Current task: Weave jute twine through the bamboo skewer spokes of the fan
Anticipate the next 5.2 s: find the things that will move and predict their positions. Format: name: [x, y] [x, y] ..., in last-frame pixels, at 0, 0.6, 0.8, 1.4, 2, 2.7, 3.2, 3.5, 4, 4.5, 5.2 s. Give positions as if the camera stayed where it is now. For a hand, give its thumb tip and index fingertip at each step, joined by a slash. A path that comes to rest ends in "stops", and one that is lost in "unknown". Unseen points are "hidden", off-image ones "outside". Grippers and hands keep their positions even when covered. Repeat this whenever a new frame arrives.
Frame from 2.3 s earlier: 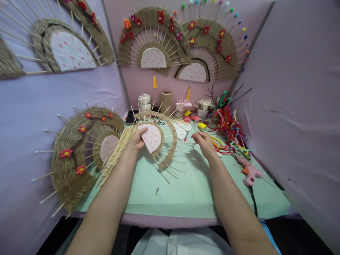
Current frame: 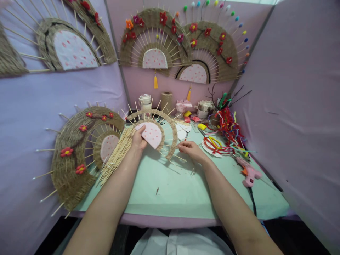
unfinished skewer and jute fan: [155, 133] [158, 126] [154, 123] [144, 120] [139, 119] [139, 118] [149, 121] [152, 125] [149, 123] [145, 123] [144, 121]
strand of jute twine: [180, 147] [187, 151] [187, 151] [180, 141] [177, 148] [189, 150] [190, 149] [192, 148] [192, 146] [177, 145] [171, 149]
left hand: [146, 126]/[146, 121] [168, 139]/[174, 135] [165, 137]/[172, 133] [157, 132]/[162, 127] [155, 128]/[158, 123] [154, 126]/[159, 123] [164, 131]/[168, 129] [169, 140]/[172, 135] [164, 141]/[168, 135] [161, 138]/[166, 131] [159, 136]/[164, 129]
right hand: [178, 146]/[178, 149] [181, 142]/[181, 145] [183, 140]/[181, 145] [182, 140]/[178, 142] [180, 144]/[177, 152] [167, 152]/[164, 152] [166, 154]/[164, 154] [166, 154]/[168, 159] [175, 147]/[175, 151] [176, 145]/[177, 148] [172, 151]/[172, 154]

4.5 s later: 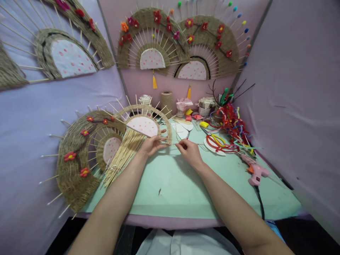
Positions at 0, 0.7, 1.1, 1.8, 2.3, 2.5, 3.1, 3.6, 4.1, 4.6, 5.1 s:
unfinished skewer and jute fan: [145, 124] [143, 123] [143, 122] [146, 122] [146, 122] [148, 122] [151, 123] [153, 123] stops
strand of jute twine: [177, 145] [172, 150] [177, 143] [178, 142] [175, 148] [177, 150] [177, 151] [178, 153] [177, 156] [176, 155] [178, 147]
right hand: [177, 144]/[178, 148] [172, 151]/[173, 154] [179, 142]/[181, 147] [179, 141]/[180, 144] [176, 151]/[174, 152] [179, 152]/[176, 153] [178, 154]/[178, 155] [177, 154]/[180, 155] [177, 159]/[181, 160] [177, 158]/[180, 158] [178, 143]/[180, 146]

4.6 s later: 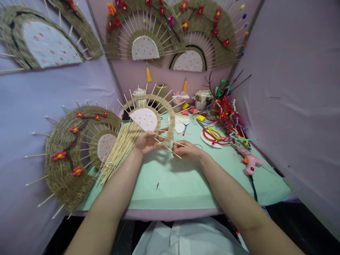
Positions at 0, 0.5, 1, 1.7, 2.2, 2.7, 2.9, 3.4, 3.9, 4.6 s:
unfinished skewer and jute fan: [148, 118] [149, 119] [155, 128] [153, 128] [153, 123] [147, 118] [148, 117] [150, 119] [158, 124] [154, 121]
strand of jute twine: [173, 149] [175, 141] [178, 137] [180, 137] [180, 140] [178, 139] [178, 134] [179, 133] [178, 134] [178, 136]
left hand: [154, 135]/[166, 130] [155, 135]/[167, 130] [162, 137]/[170, 130] [170, 137]/[172, 129] [171, 139]/[174, 129] [165, 138]/[167, 128] [164, 138]/[167, 129] [163, 136]/[169, 130] [164, 139]/[168, 135] [156, 143]/[160, 140]
right hand: [173, 152]/[177, 153] [174, 137]/[177, 141] [178, 132]/[178, 136] [179, 135]/[182, 138] [178, 138]/[179, 140] [179, 138]/[181, 132] [180, 135]/[181, 131] [180, 132]/[181, 136] [178, 133]/[179, 139] [180, 135]/[183, 137]

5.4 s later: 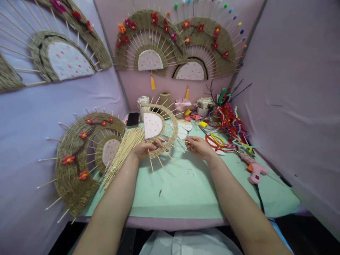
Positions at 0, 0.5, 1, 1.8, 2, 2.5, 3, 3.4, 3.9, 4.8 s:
unfinished skewer and jute fan: [158, 127] [166, 131] [165, 139] [154, 141] [154, 142] [155, 143] [157, 144] [157, 145] stops
strand of jute twine: [185, 143] hidden hidden [186, 140] [186, 142] [184, 140] [186, 141] [188, 144] [195, 145] [192, 140]
left hand: [156, 148]/[161, 146] [165, 153]/[170, 150] [159, 137]/[162, 133] [148, 139]/[153, 135] [149, 140]/[154, 137] [151, 141]/[157, 136] [153, 142]/[160, 138] [153, 144]/[159, 140] stops
right hand: [186, 138]/[186, 141] [187, 135]/[184, 134] [187, 135]/[186, 136] [188, 138]/[192, 134] [187, 138]/[191, 134] [185, 139]/[185, 139] [185, 139]/[188, 138] [188, 140]/[191, 139] [194, 138]/[195, 136] [195, 135]/[197, 137]

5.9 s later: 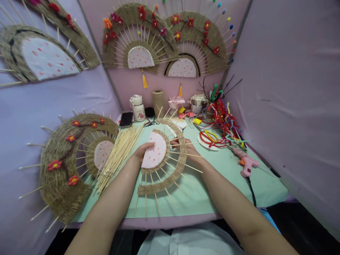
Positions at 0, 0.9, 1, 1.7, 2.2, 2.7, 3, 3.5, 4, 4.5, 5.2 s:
unfinished skewer and jute fan: [161, 152] [137, 144] [140, 145] [155, 154] stops
spool of jute twine: [158, 103] [158, 103] [158, 103] [158, 103] [160, 100] [159, 101] [163, 88] [187, 113] [181, 154] [129, 131] [145, 117]
strand of jute twine: [178, 136] [170, 136] [184, 133] hidden hidden hidden hidden hidden hidden hidden hidden
left hand: [155, 146]/[161, 145] [131, 129]/[143, 129] unknown
right hand: [172, 143]/[171, 145] [182, 135]/[181, 138] [188, 132]/[186, 133] [191, 140]/[185, 134] [175, 144]/[169, 141] [177, 141]/[172, 141] [177, 138]/[172, 138] unknown

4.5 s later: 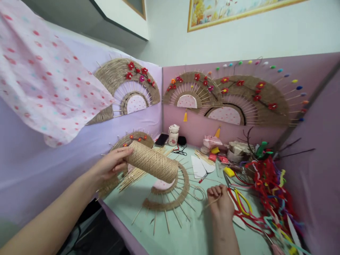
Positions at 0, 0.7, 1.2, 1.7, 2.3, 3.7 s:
spool of jute twine: [152, 162] [168, 155] [169, 160] [176, 176] [188, 201] hidden
left hand: [134, 149]/[134, 154] [146, 143]/[143, 151] [147, 149]/[145, 155] unknown
right hand: [224, 181]/[223, 189] [234, 187]/[237, 181] [207, 187]/[205, 197] [270, 206]/[267, 211] [220, 187]/[191, 180] [245, 192]/[253, 194]

